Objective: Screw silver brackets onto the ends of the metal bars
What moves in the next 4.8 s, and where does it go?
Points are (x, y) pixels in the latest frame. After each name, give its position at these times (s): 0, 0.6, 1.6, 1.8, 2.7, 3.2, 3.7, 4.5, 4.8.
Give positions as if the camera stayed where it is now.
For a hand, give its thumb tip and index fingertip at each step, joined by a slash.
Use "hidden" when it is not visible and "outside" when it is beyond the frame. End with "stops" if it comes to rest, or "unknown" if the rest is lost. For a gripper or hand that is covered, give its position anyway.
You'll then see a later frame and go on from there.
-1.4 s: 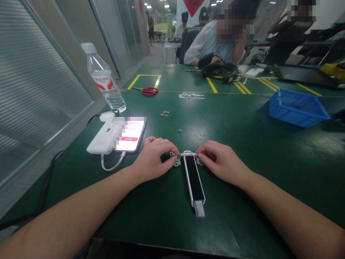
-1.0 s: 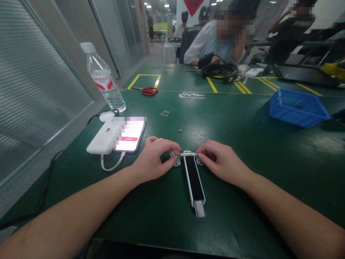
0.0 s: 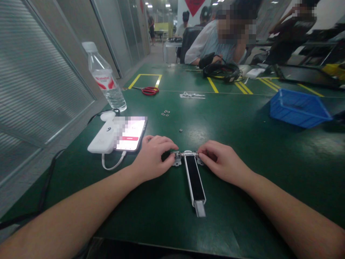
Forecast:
small silver nut: (181, 130) (181, 130) (181, 130) (181, 130) (181, 130) (194, 135) (208, 140) (203, 149) (199, 151)
left hand: (174, 155)/(178, 153) (175, 157)/(178, 157) (177, 156)/(178, 157) stops
right hand: (201, 154)/(199, 158) (200, 154)/(199, 158) (200, 154)/(198, 158) (200, 154)/(198, 158) (197, 149)/(191, 142) (183, 138)/(175, 133) (213, 141)/(207, 141) (204, 152)/(204, 147) (202, 152)/(200, 151)

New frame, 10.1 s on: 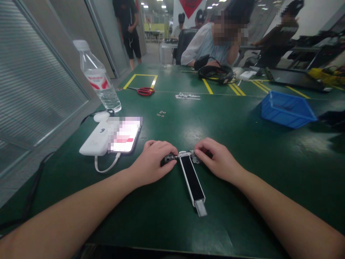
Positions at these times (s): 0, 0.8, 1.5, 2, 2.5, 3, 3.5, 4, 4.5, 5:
right hand: (196, 151)/(196, 155) (195, 153)/(196, 158) (196, 155)/(194, 152) (195, 152)/(194, 158) (194, 153)/(194, 158) (194, 154)/(194, 158) (195, 156)/(194, 158) (193, 155)/(191, 155) (193, 157)/(188, 155) (193, 157)/(187, 152)

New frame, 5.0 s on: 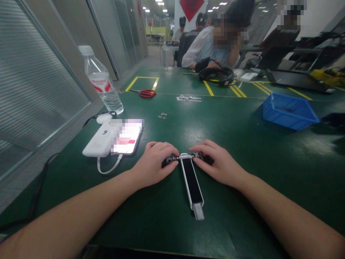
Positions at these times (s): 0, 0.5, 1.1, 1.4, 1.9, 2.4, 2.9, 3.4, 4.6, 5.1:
white bar with black face: (192, 183) (192, 184) (193, 184) (191, 182) (215, 165) outside outside outside hidden outside
silver bracket: (171, 160) (171, 159) (171, 160) (171, 160) (189, 151) (321, 158) outside outside hidden outside
silver bracket: (198, 155) (198, 156) (198, 159) (196, 159) (218, 146) hidden hidden hidden hidden hidden
left hand: (175, 163)/(178, 159) (175, 160)/(177, 158) (175, 164)/(178, 157) (173, 163)/(179, 156) (167, 156)/(176, 148) (171, 161)/(179, 156) (172, 162)/(178, 158) (172, 162)/(178, 161) stops
right hand: (195, 159)/(189, 154) (195, 157)/(191, 157) (190, 170)/(196, 159) (181, 185)/(186, 157) (208, 168)/(210, 142) outside outside outside unknown

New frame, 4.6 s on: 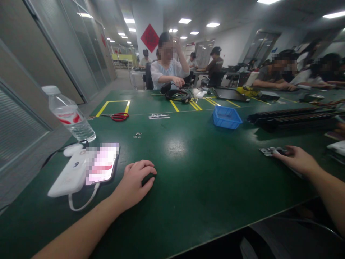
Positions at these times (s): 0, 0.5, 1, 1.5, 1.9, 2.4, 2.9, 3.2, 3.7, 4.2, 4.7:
white bar with black face: hidden (283, 160) hidden hidden hidden (286, 156) (293, 157) (295, 156) (296, 157) (294, 157) hidden

